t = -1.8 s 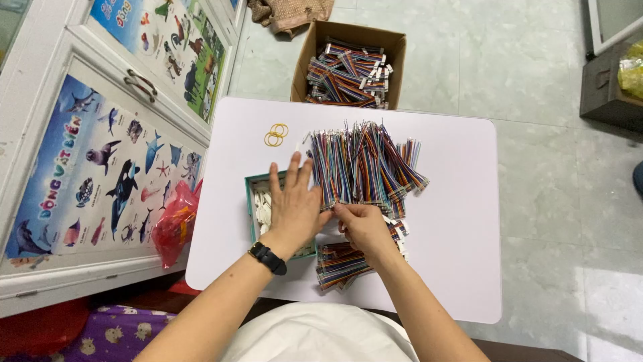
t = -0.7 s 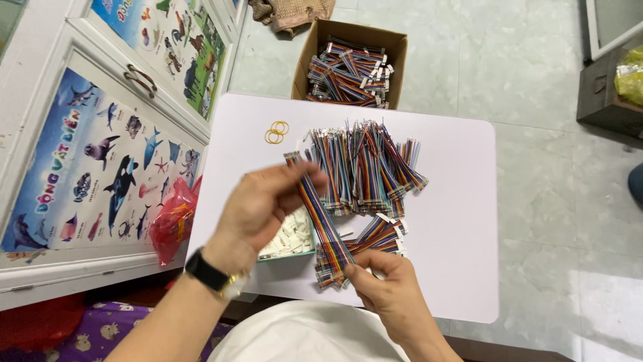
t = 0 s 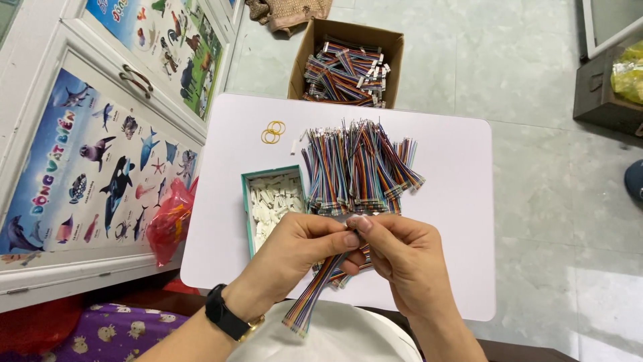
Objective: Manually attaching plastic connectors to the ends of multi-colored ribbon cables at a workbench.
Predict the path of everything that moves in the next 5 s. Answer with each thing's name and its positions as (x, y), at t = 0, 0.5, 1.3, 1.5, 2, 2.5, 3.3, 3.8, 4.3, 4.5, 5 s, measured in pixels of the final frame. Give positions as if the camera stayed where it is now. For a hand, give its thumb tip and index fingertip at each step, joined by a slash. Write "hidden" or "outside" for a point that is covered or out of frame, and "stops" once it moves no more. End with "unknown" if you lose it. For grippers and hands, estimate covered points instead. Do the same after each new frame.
multi-colored ribbon cable: (323, 277) (318, 261) (301, 282) (299, 277) (301, 272) (301, 271) (300, 271) (299, 269) (300, 271) (298, 271) (302, 262)
white plastic connector: hidden hidden (366, 262) (367, 260) (369, 261) (368, 260) (365, 257) (364, 255) (363, 259) (362, 257) (362, 247)
handful of white plastic connectors: hidden (397, 277) (411, 292) (413, 293) (417, 294) (416, 292) (415, 295) (401, 259) (397, 265) (397, 275) (398, 302)
left hand: (353, 240)/(360, 246) (344, 231)/(358, 229) (353, 272)/(355, 282) (352, 270)/(352, 280) (354, 265)/(355, 277) (352, 264)/(353, 277) (351, 270)/(350, 279) (352, 263)/(348, 272) (350, 265)/(346, 284) (357, 262)/(348, 282) (351, 254)/(345, 268)
right hand: (366, 224)/(356, 225) (375, 239)/(357, 205) (377, 260)/(364, 256) (378, 262)/(365, 258) (379, 261)/(368, 254) (379, 261)/(368, 254) (374, 259)/(364, 253) (370, 257)/(364, 251) (366, 267)/(363, 259) (367, 265)/(360, 258) (368, 254)/(364, 246)

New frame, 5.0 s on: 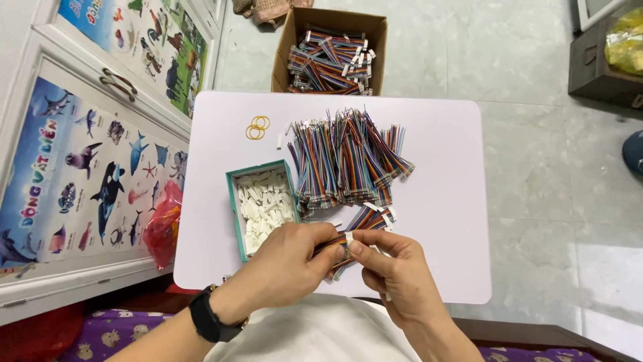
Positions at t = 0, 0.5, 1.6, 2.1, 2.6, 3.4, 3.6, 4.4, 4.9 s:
multi-colored ribbon cable: (287, 259) (354, 252) hidden hidden hidden hidden hidden hidden hidden
multi-colored ribbon cable: hidden hidden hidden (314, 166) (327, 204) (320, 229) (317, 252) (322, 279) (317, 280)
white plastic connector: (350, 240) (400, 239) hidden hidden hidden hidden hidden hidden hidden
handful of white plastic connectors: (388, 295) hidden hidden hidden hidden hidden hidden (393, 266) (388, 269)
left hand: (336, 249)/(331, 264) (321, 197)/(305, 180) unknown
right hand: (356, 247)/(352, 240) (403, 238)/(400, 238) (320, 195)/(333, 178) (314, 197)/(324, 197) (335, 230)/(327, 238) (337, 284)/(328, 292) (362, 260)/(348, 257) (368, 210)/(369, 232) (366, 211)/(367, 233)

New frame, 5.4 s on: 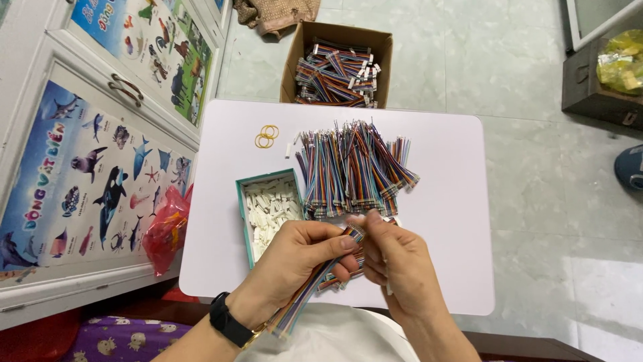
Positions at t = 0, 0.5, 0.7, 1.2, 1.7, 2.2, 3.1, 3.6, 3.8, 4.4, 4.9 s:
multi-colored ribbon cable: (312, 285) (305, 293) (304, 293) (293, 289) (290, 281) (290, 281) (291, 277) (291, 272) (290, 274) (289, 277) (288, 264)
white plastic connector: hidden (350, 249) (351, 256) (361, 263) (359, 265) (359, 266) (360, 266) (356, 259) (356, 258) (354, 264) (353, 248)
handful of white plastic connectors: (389, 288) (388, 290) (389, 294) (406, 300) (405, 299) (403, 300) hidden hidden hidden hidden hidden
left hand: (346, 243)/(355, 248) (342, 270)/(351, 274) (343, 270)/(353, 274) (344, 281)/(346, 291) (343, 277)/(343, 287) (344, 274)/(343, 285) (344, 275)/(341, 283) (344, 267)/(347, 279) (346, 265)/(341, 279) (349, 269)/(344, 284) (341, 259)/(334, 274)
right hand: (373, 223)/(356, 230) (362, 251)/(353, 243) (360, 251)/(352, 256) (368, 261)/(356, 261) (368, 264)/(354, 260) (369, 265)/(356, 261) (368, 267)/(361, 262) (363, 264)/(358, 259) (362, 262)/(357, 257) (357, 269)/(351, 264) (357, 255)/(353, 250)

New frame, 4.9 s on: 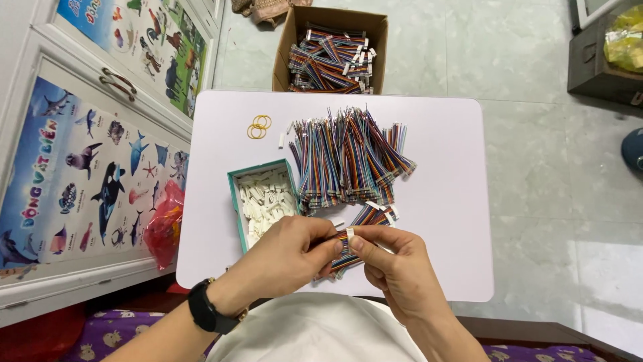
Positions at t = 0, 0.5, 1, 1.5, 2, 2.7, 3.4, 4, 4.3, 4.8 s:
multi-colored ribbon cable: (286, 255) (289, 257) (352, 261) hidden hidden hidden hidden hidden hidden hidden
multi-colored ribbon cable: hidden hidden hidden (318, 162) (325, 186) (313, 261) (320, 267) (305, 287) (302, 292) (288, 280)
white plastic connector: (351, 238) (353, 243) (392, 250) hidden hidden hidden hidden hidden hidden hidden
white plastic connector: hidden hidden hidden hidden hidden hidden hidden (354, 236) (340, 260) (354, 262)
handful of white plastic connectors: hidden hidden hidden hidden hidden hidden hidden (392, 280) (387, 304) (405, 291)
left hand: (338, 249)/(332, 265) (342, 255)/(348, 267) (322, 194)/(302, 186) (316, 192)/(309, 197) (332, 223)/(345, 223) (336, 217)/(344, 220) (347, 235)/(355, 243) (338, 269)/(345, 274) (340, 281)/(348, 282) (336, 274)/(336, 284)
right hand: (355, 245)/(351, 240) (360, 256)/(353, 249) (391, 230)/(396, 232) (323, 186)/(314, 205) (336, 244)/(334, 256) (369, 238)/(351, 240) (358, 216)/(345, 217) (361, 247)/(351, 228) (350, 269)/(335, 265) (364, 264)/(351, 260)

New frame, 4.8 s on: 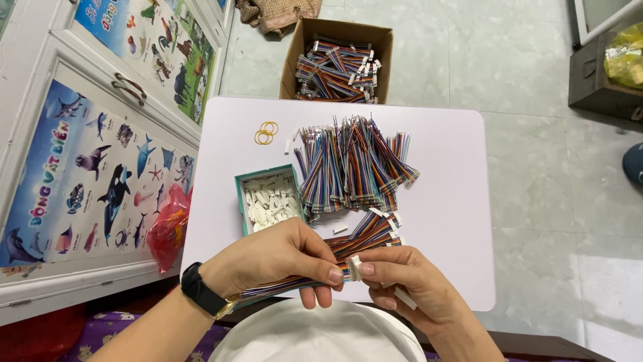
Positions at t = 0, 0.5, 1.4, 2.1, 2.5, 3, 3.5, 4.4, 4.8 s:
multi-colored ribbon cable: (289, 284) (289, 282) (288, 284) (290, 281) (285, 272) (290, 264) (302, 255) hidden hidden
multi-colored ribbon cable: hidden hidden hidden hidden hidden hidden hidden (328, 170) (317, 181)
white plastic connector: (355, 267) (356, 267) (352, 268) (352, 257) (346, 260) (351, 251) (360, 250) hidden hidden
left hand: (338, 278)/(337, 289) (342, 277)/(339, 287) (339, 279)/(340, 286) (344, 266)/(346, 280) (337, 267)/(333, 283) (337, 265)/(330, 281) (344, 261)/(345, 261) (333, 208)/(324, 205) (318, 224)/(333, 217)
right hand: (365, 270)/(352, 265) (365, 267)/(355, 262) (361, 273)/(354, 265) (359, 264)/(355, 258) (353, 268)/(346, 261) (357, 259)/(351, 252) (368, 252)/(362, 249) (337, 190)/(324, 209) (332, 227)/(325, 233)

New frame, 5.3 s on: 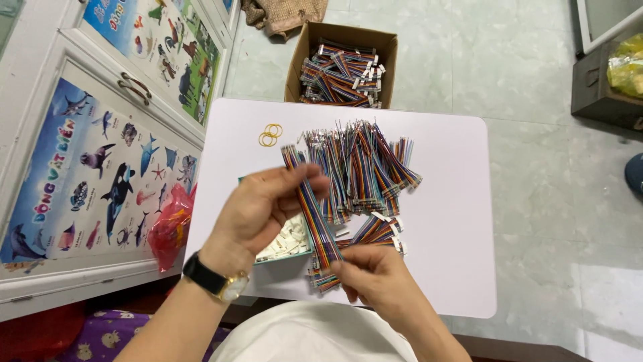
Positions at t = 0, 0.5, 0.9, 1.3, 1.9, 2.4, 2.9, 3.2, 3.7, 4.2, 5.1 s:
multi-colored ribbon cable: (311, 209) (322, 273) (321, 276) (321, 274) (292, 298) (291, 302) (287, 287) (285, 285) (284, 283) (285, 273) (290, 270)
white plastic connector: hidden hidden hidden hidden (350, 249) (340, 274) (352, 273) (350, 272) (350, 271) (347, 262) (352, 253)
handful of white plastic connectors: hidden hidden hidden hidden (366, 273) (369, 295) (382, 290) (381, 289) hidden hidden hidden
left hand: (300, 176)/(317, 176) (352, 241)/(357, 246) (349, 240)/(355, 246) (350, 240)/(360, 246) (331, 276)/(339, 283) (338, 294)/(345, 298) (336, 282)/(337, 291) (337, 280)/(337, 289) (337, 280)/(333, 288) (338, 273)/(333, 282) (336, 263)/(323, 276)
right hand: (335, 269)/(326, 270) (363, 216)/(345, 217) (373, 217)/(341, 225) (360, 223)/(351, 225) (355, 261)/(343, 236) (349, 279)/(337, 275) (362, 273)/(351, 269) (361, 272)/(350, 265) (358, 272)/(352, 266) (352, 268)/(345, 260) (359, 258)/(353, 250)

